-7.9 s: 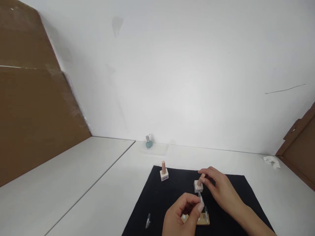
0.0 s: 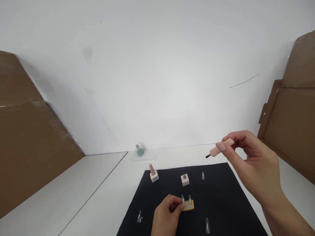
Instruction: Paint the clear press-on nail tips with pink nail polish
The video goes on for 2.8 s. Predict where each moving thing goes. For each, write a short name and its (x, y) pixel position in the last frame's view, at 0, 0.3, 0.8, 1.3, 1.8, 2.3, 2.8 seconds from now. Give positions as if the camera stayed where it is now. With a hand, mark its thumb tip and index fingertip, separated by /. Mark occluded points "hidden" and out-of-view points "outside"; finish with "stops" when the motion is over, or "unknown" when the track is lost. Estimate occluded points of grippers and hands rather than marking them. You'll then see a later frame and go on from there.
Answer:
pink nail polish brush cap: (220, 148) (219, 147) (216, 146) (246, 132) (264, 132) (262, 131) (202, 153)
clear press-on nail tip: (183, 199) (185, 199) (183, 200) hidden hidden (189, 198) hidden
clear press-on nail tip: (203, 176) (203, 176) (203, 176) (203, 176) (202, 173) (195, 183) (182, 199)
left hand: (182, 203)/(184, 208) (183, 204)/(185, 207) (183, 205)/(186, 209) (195, 193)/(198, 182) (207, 171)/(205, 165) unknown
right hand: (218, 140)/(225, 149) (216, 140)/(224, 149) (214, 139)/(220, 147) (247, 123)/(250, 131) (266, 123)/(268, 130) (265, 123)/(269, 128) (200, 145)/(202, 149)

